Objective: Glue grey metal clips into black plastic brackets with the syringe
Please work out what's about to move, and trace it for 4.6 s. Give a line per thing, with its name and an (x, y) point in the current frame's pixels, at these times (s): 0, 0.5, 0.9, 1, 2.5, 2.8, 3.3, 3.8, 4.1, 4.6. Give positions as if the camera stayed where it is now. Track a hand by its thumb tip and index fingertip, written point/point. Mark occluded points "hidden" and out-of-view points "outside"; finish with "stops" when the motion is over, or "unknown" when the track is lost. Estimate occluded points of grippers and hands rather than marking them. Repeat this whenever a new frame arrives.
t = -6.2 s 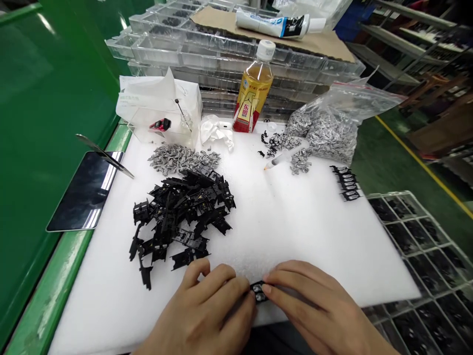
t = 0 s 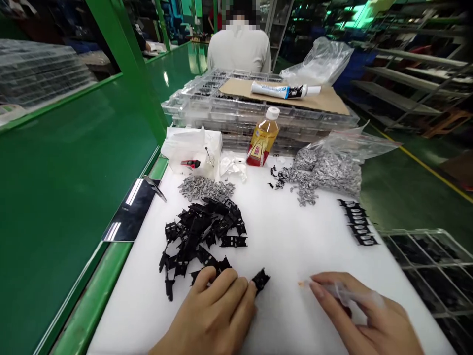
clear syringe with orange needle: (341, 292) (353, 297) (363, 301) (367, 302) (323, 305) (325, 308) (329, 312) (329, 313) (330, 316) (324, 321)
black plastic bracket: (259, 282) (258, 284) (263, 299) stops
left hand: (254, 302)/(260, 289) (263, 295)/(255, 269) (266, 314)/(262, 284) (267, 316)/(264, 282) (265, 310)/(264, 281) stops

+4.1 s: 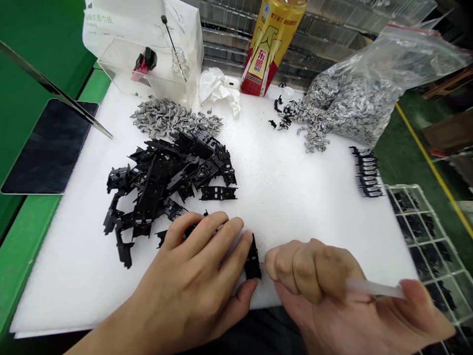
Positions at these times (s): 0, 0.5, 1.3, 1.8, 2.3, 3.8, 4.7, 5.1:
clear syringe with orange needle: (346, 284) (338, 291) (344, 290) (341, 299) (333, 277) (336, 290) (320, 310) (337, 299)
right hand: (446, 287)/(345, 301) (430, 303)/(348, 318) (424, 290)/(350, 311) (419, 310)/(342, 324) (439, 273)/(339, 298) (428, 293)/(338, 309) (410, 328)/(324, 331) (447, 314)/(338, 312)

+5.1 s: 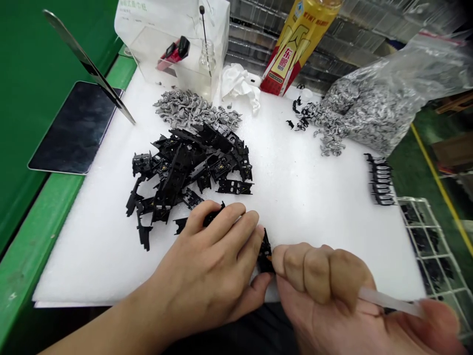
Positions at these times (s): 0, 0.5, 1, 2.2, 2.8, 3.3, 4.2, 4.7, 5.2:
clear syringe with orange needle: (359, 293) (360, 294) (406, 264) (292, 191) stops
black plastic bracket: (265, 252) (265, 251) (265, 258) (257, 259) (259, 253) (259, 255) (257, 251) hidden hidden
small grey metal clip: hidden hidden hidden (328, 151) (285, 245) (262, 254) hidden hidden hidden
left hand: (269, 269)/(265, 233) (268, 270)/(264, 234) (269, 275)/(267, 238) (265, 269)/(242, 250) (264, 273)/(261, 239) (263, 272)/(258, 241) (262, 268)/(262, 234) unknown
right hand: outside/(355, 307) (464, 313)/(358, 314) outside/(387, 276) (322, 159)/(323, 160) (299, 250)/(290, 256) (274, 254)/(261, 261) (372, 140)/(367, 143) (315, 130)/(314, 126) (390, 145)/(386, 137)

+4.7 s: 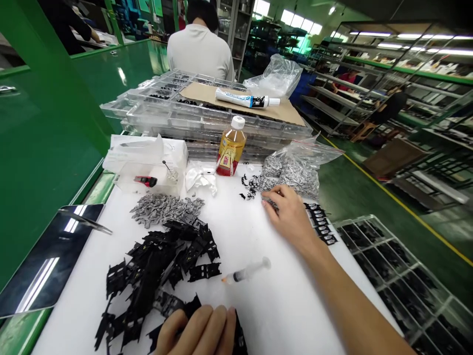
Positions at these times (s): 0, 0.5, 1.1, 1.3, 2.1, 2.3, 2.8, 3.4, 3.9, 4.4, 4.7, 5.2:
black plastic bracket: hidden hidden (239, 349) (238, 347) (241, 348) (241, 346) (240, 347) (246, 337) (240, 341) (242, 339) stops
small grey metal clip: hidden (298, 210) (270, 306) (271, 302) (277, 319) (243, 352) (239, 351) hidden hidden hidden hidden hidden
right hand: (264, 201)/(263, 197) (299, 222)/(297, 215) (276, 313)/(271, 317) (280, 310)/(274, 315) (286, 325)/(281, 333) outside outside (265, 343)/(246, 326) outside/(243, 335) (269, 350)/(247, 336) (267, 353)/(244, 337) outside/(249, 349)

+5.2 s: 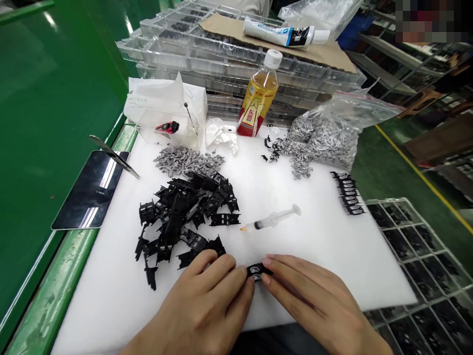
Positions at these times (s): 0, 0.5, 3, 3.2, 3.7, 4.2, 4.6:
clear syringe with orange needle: (273, 219) (273, 219) (271, 218) (334, 234) (321, 246) (343, 259) (341, 264)
black plastic bracket: (256, 271) (256, 270) (369, 223) stops
black plastic bracket: (201, 252) (201, 252) hidden (215, 261) (235, 261) (239, 258) (242, 270)
right hand: (283, 293)/(261, 280) (281, 293)/(260, 279) (266, 225)/(264, 234) (319, 238)/(317, 238) (322, 258)/(318, 258) (323, 263)/(325, 270) (320, 264)/(319, 256)

